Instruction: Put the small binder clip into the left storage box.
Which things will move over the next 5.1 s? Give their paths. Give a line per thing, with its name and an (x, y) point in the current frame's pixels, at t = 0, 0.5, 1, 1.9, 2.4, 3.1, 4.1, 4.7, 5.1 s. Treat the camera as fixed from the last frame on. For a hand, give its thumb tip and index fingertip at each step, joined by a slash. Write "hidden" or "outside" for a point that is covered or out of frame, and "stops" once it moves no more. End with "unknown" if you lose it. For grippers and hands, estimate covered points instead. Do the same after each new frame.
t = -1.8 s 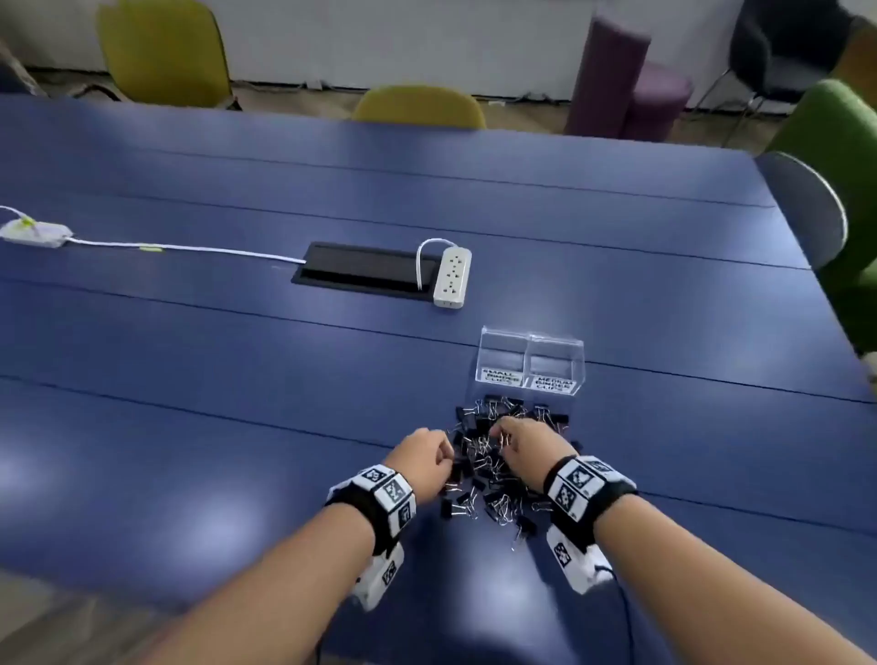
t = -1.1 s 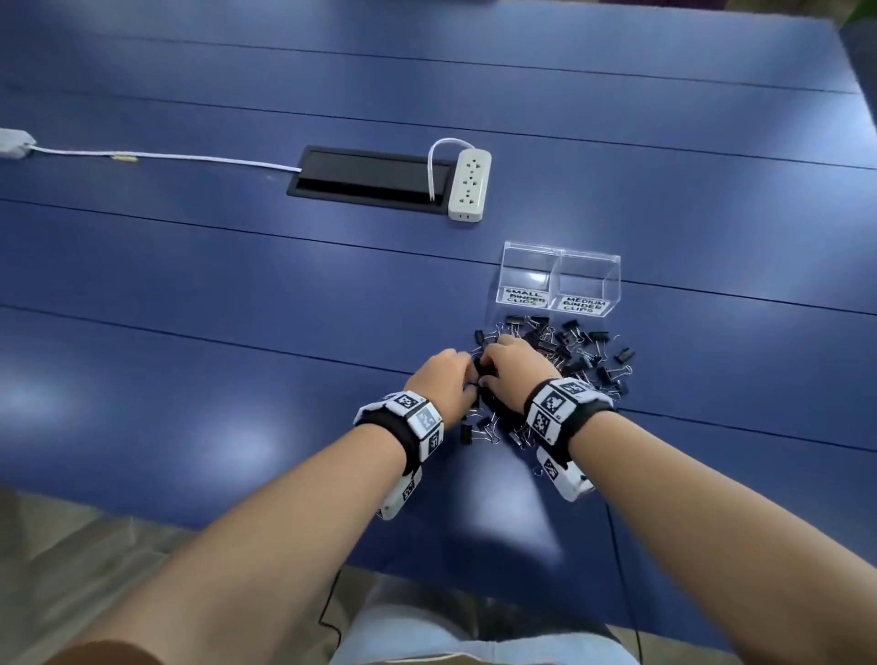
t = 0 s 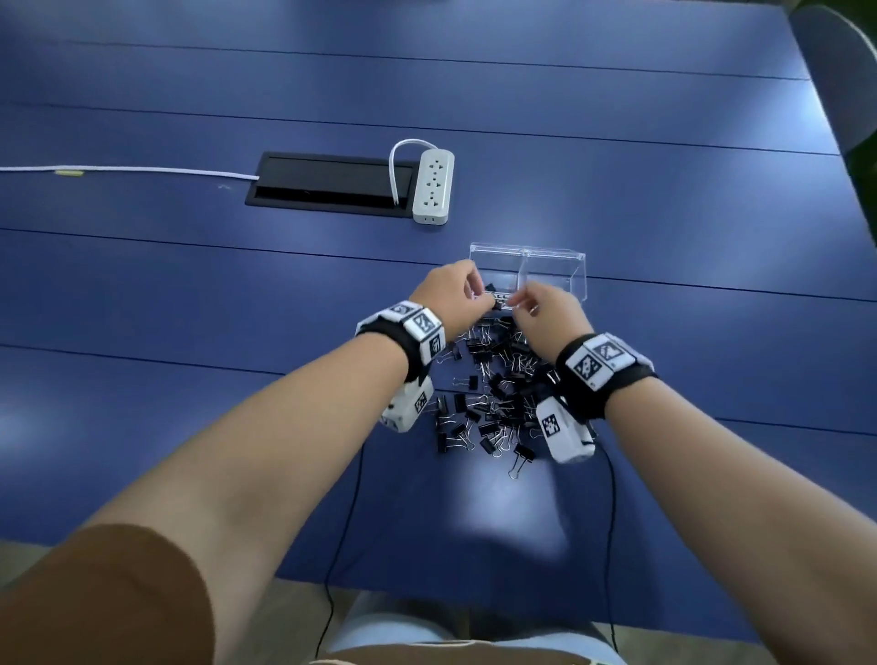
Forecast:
small black binder clip: (507, 268) (500, 273) (492, 278) (492, 278) (492, 278) (492, 278) hidden hidden hidden
left hand: (489, 295)/(480, 295) (503, 273)/(493, 272) (451, 352)/(459, 337) (466, 304)/(460, 303) (487, 283)/(489, 280) (439, 372)/(446, 362) (464, 277)/(487, 285) (442, 352)/(455, 352) (441, 426)/(443, 410)
right hand: (523, 306)/(510, 306) (521, 335)/(509, 327) (500, 338)/(490, 327) (516, 273)/(511, 268) (498, 372)/(480, 369) (478, 355)/(474, 347) (491, 358)/(488, 359) (516, 272)/(496, 263) (493, 411)/(476, 417)

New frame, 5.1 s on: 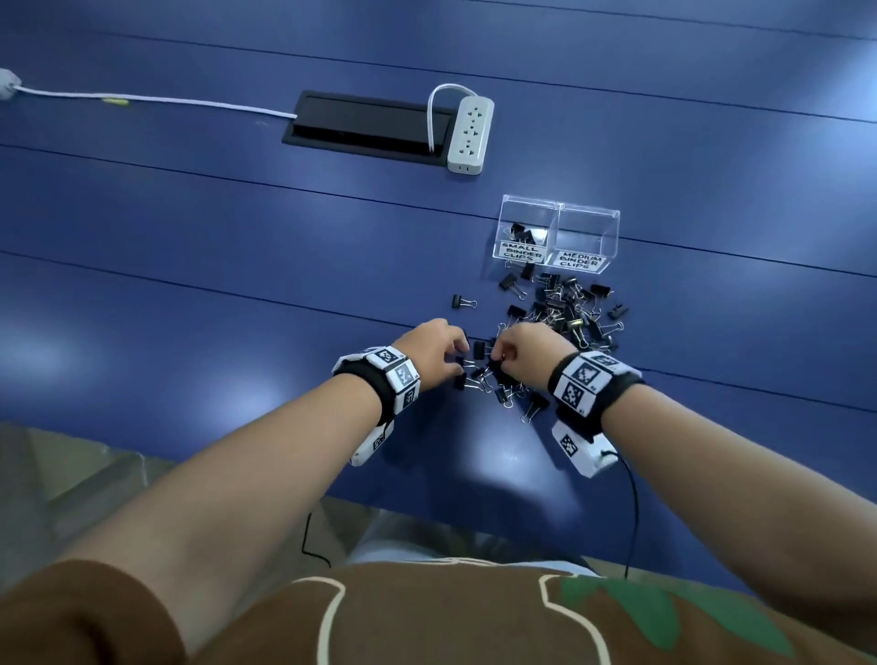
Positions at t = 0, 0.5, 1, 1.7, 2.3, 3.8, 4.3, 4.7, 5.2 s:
left hand: (460, 367)/(463, 353) (471, 371)/(479, 361) (470, 361)/(483, 355) (495, 366)/(494, 350) (511, 231)/(508, 226) (496, 362)/(509, 361) (479, 365)/(501, 358) (480, 366)/(500, 361) (495, 364)/(495, 351)
right hand: (511, 357)/(494, 361) (506, 354)/(496, 339) (506, 337)/(503, 335) (499, 286)/(484, 286) (512, 309)/(507, 314) (541, 385)/(531, 373) (536, 366)/(530, 360) (528, 369)/(522, 355) (554, 343)/(542, 338)

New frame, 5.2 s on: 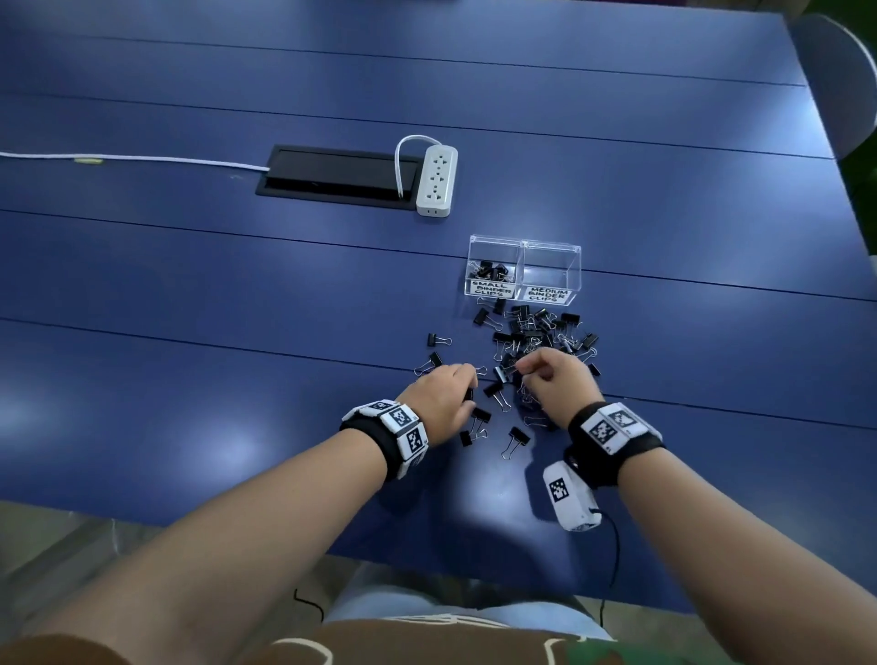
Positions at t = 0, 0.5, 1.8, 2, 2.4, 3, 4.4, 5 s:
small black binder clip: (517, 370) (519, 377) (533, 294) hidden hidden hidden hidden hidden
left hand: (473, 401)/(471, 388) (478, 435)/(463, 423) (503, 247)/(499, 248) (480, 251)/(487, 251) (473, 368)/(482, 361) (483, 371)/(492, 369) (495, 403)/(497, 387) (488, 354)/(480, 354)
right hand: (529, 377)/(516, 372) (524, 382)/(526, 380) (541, 292)/(530, 296) (516, 242)/(510, 257) (536, 290)/(527, 296) (541, 370)/(532, 365) (514, 413)/(516, 403) (513, 253)/(505, 252)

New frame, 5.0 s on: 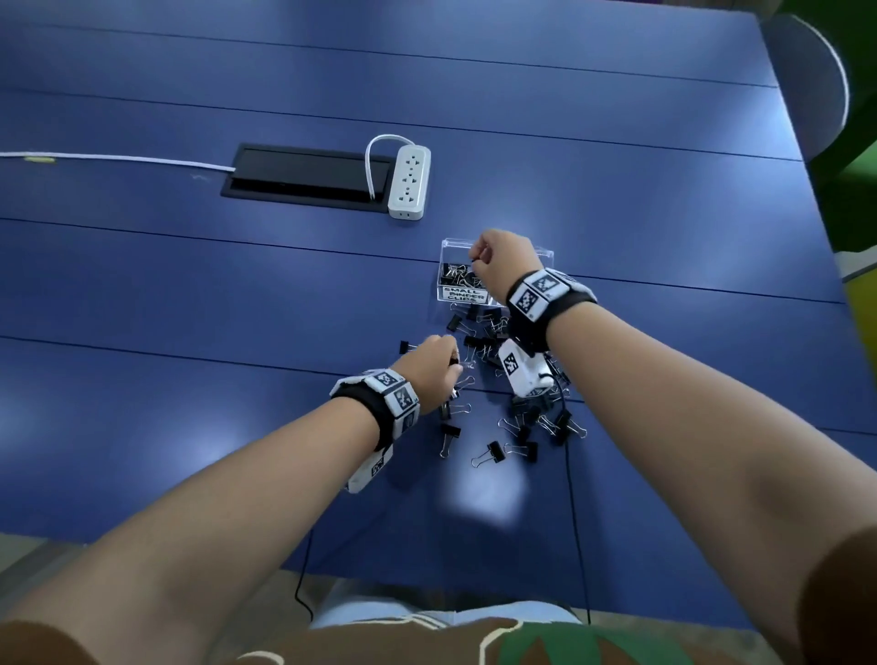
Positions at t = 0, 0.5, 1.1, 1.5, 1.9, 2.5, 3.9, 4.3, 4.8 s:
left hand: (460, 362)/(452, 362) (461, 263)/(454, 259) (478, 351)/(495, 339) (473, 360)/(469, 351) (459, 338)/(458, 340) (472, 356)/(473, 343) (437, 296)/(449, 275) (470, 361)/(486, 338) (486, 351)/(485, 334)
right hand: (483, 260)/(476, 258) (547, 334)/(539, 336) (515, 369)/(513, 363) (510, 378)/(509, 374) (510, 381)/(511, 375) (515, 364)/(505, 348) (469, 271)/(471, 263) (512, 348)/(505, 336) (537, 348)/(526, 336)

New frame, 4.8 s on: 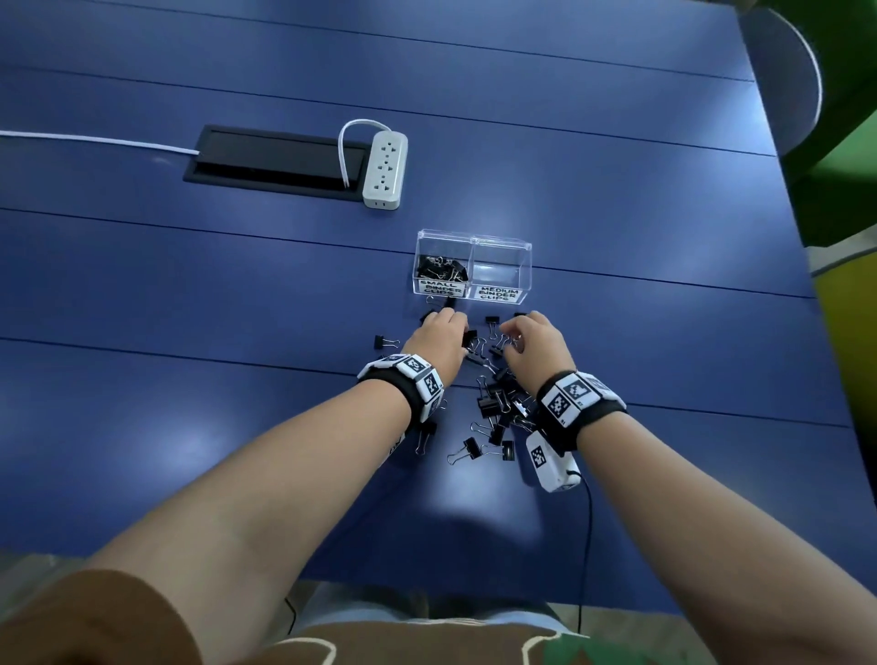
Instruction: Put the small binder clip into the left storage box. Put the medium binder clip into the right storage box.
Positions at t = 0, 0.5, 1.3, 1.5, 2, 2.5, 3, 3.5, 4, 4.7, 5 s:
small black binder clip: hidden (491, 350) (468, 271) hidden hidden hidden hidden hidden hidden hidden hidden
small black binder clip: hidden hidden hidden hidden hidden hidden hidden hidden (546, 376) (554, 374) (517, 289)
left hand: (463, 346)/(462, 328) (428, 337)/(441, 321) (462, 356)/(450, 342) (455, 344)/(446, 340) (441, 258)/(442, 258) (479, 317)/(485, 312) (477, 363)/(489, 357) (492, 374)/(493, 366) (512, 344)/(504, 341) (499, 361)/(499, 349) (488, 359)/(481, 348)
right hand: (514, 343)/(503, 331) (495, 350)/(490, 343) (481, 264)/(472, 271) (470, 254)/(458, 249) (508, 340)/(483, 315) (510, 331)/(503, 331) (566, 352)/(546, 348) (543, 358)/(537, 358) (562, 352)/(558, 353) (547, 379)/(550, 375) (514, 301)/(518, 297)

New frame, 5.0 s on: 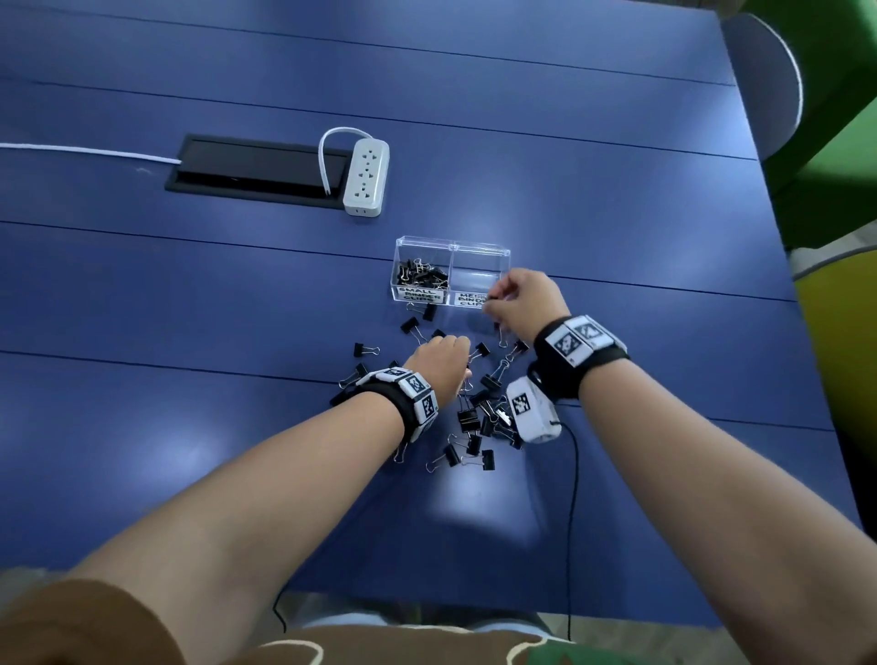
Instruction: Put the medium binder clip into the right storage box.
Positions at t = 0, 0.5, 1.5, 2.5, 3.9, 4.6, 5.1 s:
small black binder clip: hidden hidden hidden hidden (518, 419) (510, 397) (450, 261)
left hand: (467, 365)/(461, 355) (440, 379)/(446, 366) (470, 321)/(473, 311) (449, 375)/(455, 368) (480, 397)/(470, 383) (466, 394)/(455, 375) (407, 336)/(397, 341)
right hand: (490, 308)/(494, 304) (436, 264)/(430, 257) (523, 348)/(507, 347) (487, 415)/(502, 416) (507, 425)/(507, 420) (514, 403)/(517, 403) (455, 263)/(440, 265)

